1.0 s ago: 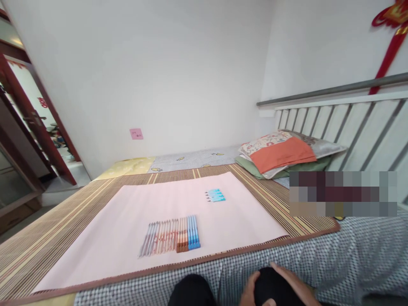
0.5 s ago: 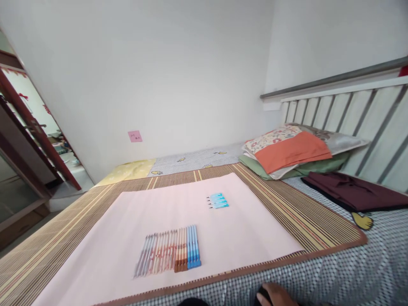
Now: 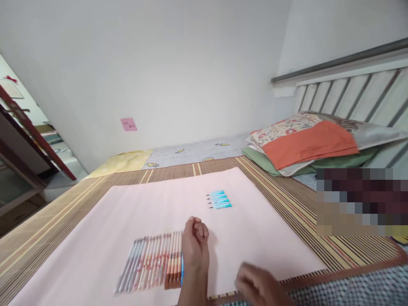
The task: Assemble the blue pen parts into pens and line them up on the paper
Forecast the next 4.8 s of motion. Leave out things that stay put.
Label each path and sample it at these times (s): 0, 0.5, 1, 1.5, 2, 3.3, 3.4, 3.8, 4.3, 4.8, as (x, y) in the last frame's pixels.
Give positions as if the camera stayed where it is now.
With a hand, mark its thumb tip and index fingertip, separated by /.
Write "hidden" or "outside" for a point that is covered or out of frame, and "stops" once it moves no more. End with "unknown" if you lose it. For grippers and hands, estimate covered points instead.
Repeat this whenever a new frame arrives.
light blue pen front barrel: hidden hidden (226, 216) (228, 224) (209, 220) (201, 217) (201, 217) (202, 216) (200, 218) (207, 219)
white pen refill with black tip: (220, 207) (220, 207) (223, 214) (224, 222) hidden (219, 209) (222, 207) (221, 211) (222, 214) (214, 218)
turquoise pen rear barrel: (226, 206) (226, 206) (226, 212) (226, 218) (213, 221) stops
left hand: (195, 213)/(199, 222) (196, 219)/(201, 225) (192, 219)/(197, 226) (196, 219)/(202, 225) (211, 217)/(212, 221) (197, 219)/(198, 219) (198, 218)/(199, 219) (198, 217)/(199, 217) (198, 216)/(200, 217) (208, 216)/(210, 220)
right hand: (235, 281)/(242, 295) (228, 211)/(221, 206) (234, 211)/(227, 208) (235, 219)/(229, 221) (217, 215)/(214, 219) (221, 211)/(221, 214) (222, 207)/(223, 210) (219, 211)/(222, 215) (220, 213)/(222, 218) (214, 208)/(214, 215)

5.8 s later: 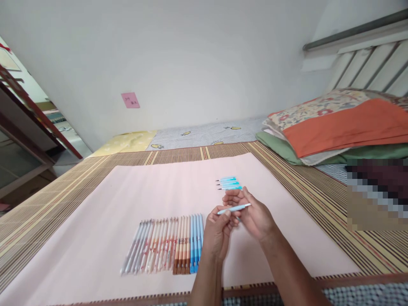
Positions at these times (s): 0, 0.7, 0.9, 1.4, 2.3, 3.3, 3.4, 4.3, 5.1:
light blue pen front barrel: (226, 211) (208, 203) (209, 202) (210, 203) stops
white pen refill with black tip: (238, 207) (213, 197) (214, 197) (219, 199) hidden hidden hidden hidden hidden
turquoise pen rear barrel: (243, 217) (244, 217) (243, 211) (244, 197) (243, 201) (244, 200) (245, 200) (240, 196) (241, 199)
left hand: (232, 210)/(232, 209) (205, 204)/(204, 209) (206, 203)/(205, 209) (208, 202)/(207, 206) (213, 201)/(214, 211) (218, 204)/(218, 204) (219, 204)/(218, 209) (222, 207)/(218, 205) (218, 203)/(218, 209)
right hand: (245, 184)/(228, 194) (248, 219)/(243, 217) (241, 213)/(241, 212) (243, 198)/(240, 195) (238, 202)/(236, 200) (227, 199)/(231, 210) (226, 199)/(232, 211) (228, 199)/(225, 201) (226, 201)/(221, 199)

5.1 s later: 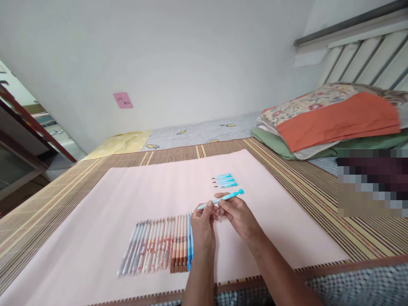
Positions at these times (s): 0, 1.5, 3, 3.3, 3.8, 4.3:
light blue pen front barrel: (207, 204) (203, 203) (208, 223) (205, 225) stops
turquoise pen rear barrel: (232, 196) (229, 198) (218, 251) (212, 254) (208, 255) (205, 258)
left hand: (213, 201)/(214, 207) (211, 200)/(211, 204) (168, 205)/(167, 205) (170, 205)/(169, 205) stops
right hand: (221, 198)/(216, 197) (241, 188)/(218, 196) (211, 235)/(218, 237) (210, 236)/(218, 240) (218, 254)/(217, 252) (217, 267)/(211, 264)

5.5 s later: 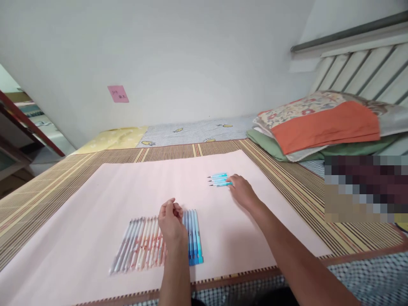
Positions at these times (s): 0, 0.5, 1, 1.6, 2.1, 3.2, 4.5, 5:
light blue pen front barrel: (221, 184) (222, 185) (226, 185) (214, 185) (204, 196) (196, 196) (200, 197) (201, 199)
turquoise pen rear barrel: (226, 184) (225, 193) stops
left hand: (174, 200)/(173, 200) (175, 199)/(175, 199) (178, 199)/(178, 199) (196, 195)/(196, 193) (200, 196)/(199, 201) (191, 198)/(190, 198) (202, 198)/(200, 195) (204, 198)/(201, 199)
right hand: (231, 185)/(226, 183) (232, 188)/(225, 188) (232, 189)/(226, 188) (223, 186)/(219, 189) (213, 195)/(222, 200) (231, 187)/(231, 187) (229, 186)/(225, 186) (227, 188)/(223, 191)

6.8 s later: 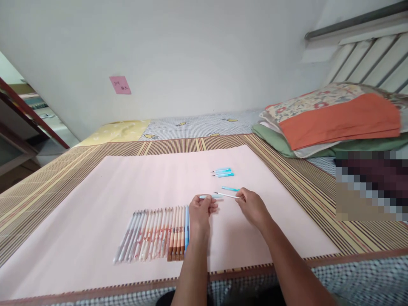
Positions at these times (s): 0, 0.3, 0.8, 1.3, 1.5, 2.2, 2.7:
light blue pen front barrel: (208, 197) (218, 200) (214, 200) (212, 202) (206, 205) (210, 199) (196, 202)
white pen refill with black tip: (228, 196) (231, 196) (232, 195) (217, 195) (215, 197) (214, 188) (216, 191)
left hand: (213, 193)/(209, 197) (220, 204)/(220, 198) (218, 198)/(214, 200) (211, 194)/(210, 197) (206, 196)/(205, 197) (221, 196)/(217, 200) (200, 190)/(200, 196)
right hand: (239, 199)/(237, 200) (242, 200)/(242, 203) (243, 199)/(243, 202) (227, 197)/(226, 199) (226, 199)/(223, 201) (220, 197)/(224, 199) (226, 195)/(226, 199)

